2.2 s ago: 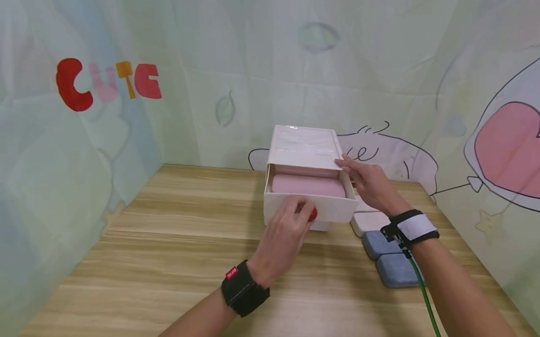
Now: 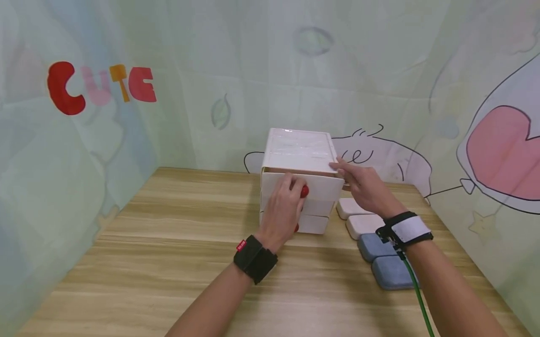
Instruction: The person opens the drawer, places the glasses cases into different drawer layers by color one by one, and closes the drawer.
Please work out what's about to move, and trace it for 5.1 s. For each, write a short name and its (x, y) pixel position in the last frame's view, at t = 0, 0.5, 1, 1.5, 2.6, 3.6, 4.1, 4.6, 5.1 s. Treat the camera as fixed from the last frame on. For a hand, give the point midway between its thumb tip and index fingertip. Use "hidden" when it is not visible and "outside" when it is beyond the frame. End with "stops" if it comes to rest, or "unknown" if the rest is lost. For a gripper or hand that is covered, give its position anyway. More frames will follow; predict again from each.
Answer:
white drawer with red knob: (305, 207) (305, 207) (305, 207) (305, 207) (303, 204) (304, 211) (304, 214) (302, 218) (303, 220)
left hand: (295, 191) (295, 187) (294, 186) (290, 201) (289, 204) (290, 217) (290, 225) (290, 232) (290, 239)
right hand: (323, 170) (322, 170) (322, 172) (321, 171) (322, 169) (322, 170) (324, 171) (326, 172) (335, 181)

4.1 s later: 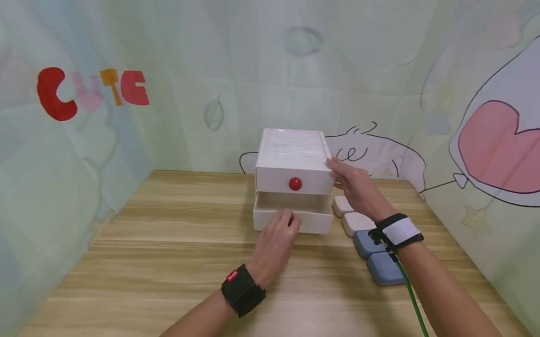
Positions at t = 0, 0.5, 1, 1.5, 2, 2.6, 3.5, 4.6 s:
white drawer with red knob: (293, 213) (293, 217) (294, 220) (294, 223) (295, 225) (295, 227) stops
left hand: (285, 225) (285, 231) (285, 239) (283, 244) (284, 249) (286, 253) (287, 258) (287, 259)
right hand: (318, 170) (320, 171) (329, 179) (349, 207) (363, 227) (380, 254) (385, 267) (383, 269)

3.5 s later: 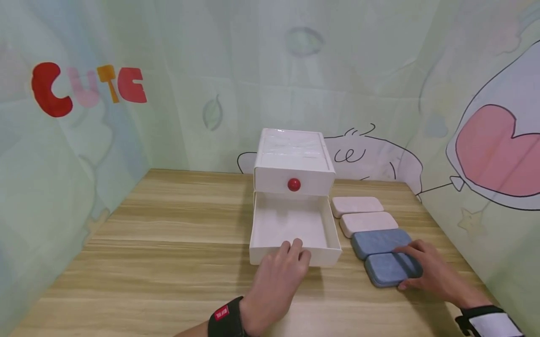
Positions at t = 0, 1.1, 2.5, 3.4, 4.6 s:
blue glasses case: (394, 269) (395, 271) (397, 253) (382, 236) (365, 221)
right hand: (382, 268) (380, 270) (380, 252) (368, 236) (354, 222)

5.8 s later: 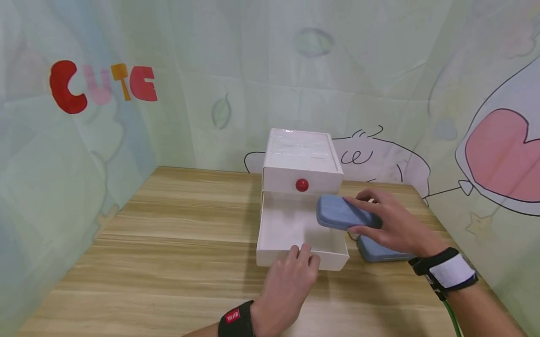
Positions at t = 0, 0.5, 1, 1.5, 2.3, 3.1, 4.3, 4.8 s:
blue glasses case: (349, 213) (339, 211) (327, 210) (318, 208) (304, 208) (294, 217) (297, 223) (297, 222)
right hand: (336, 215) (327, 212) (315, 212) (306, 210) (294, 211) (285, 220) (286, 224) (293, 226)

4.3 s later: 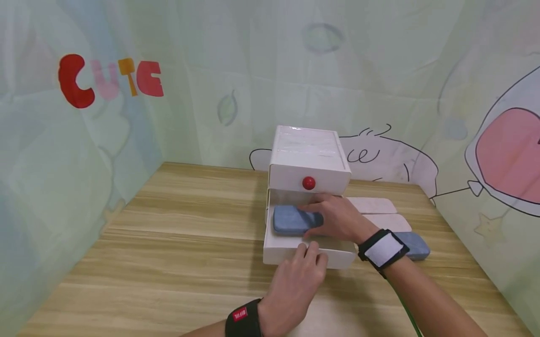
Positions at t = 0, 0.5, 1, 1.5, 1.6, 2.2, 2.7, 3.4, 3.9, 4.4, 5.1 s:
blue glasses case: (303, 221) (303, 220) (304, 218) (303, 213) (304, 212) (305, 206) stops
blue glasses case: (411, 245) (411, 245) (411, 245) (411, 245) (411, 245) (411, 245) (411, 245) (411, 245) (411, 245) (411, 245) (393, 245)
right hand: (292, 222) (299, 225) (298, 223) (298, 219) (299, 218) (299, 212) (298, 210) (316, 211) (350, 217) (376, 231) (382, 246)

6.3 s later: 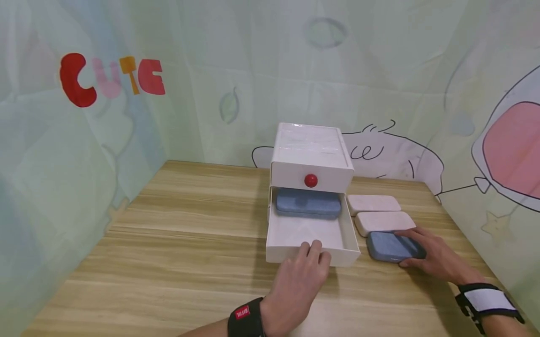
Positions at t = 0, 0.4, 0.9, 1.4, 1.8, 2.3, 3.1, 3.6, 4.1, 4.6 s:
blue glasses case: (397, 246) (399, 246) (400, 244) (399, 239) (399, 234) (397, 229) (388, 220) (372, 218) (358, 214) (343, 215)
right hand: (384, 248) (385, 246) (386, 243) (385, 239) (385, 234) (381, 229) (372, 222) (359, 218) (346, 216) (332, 217)

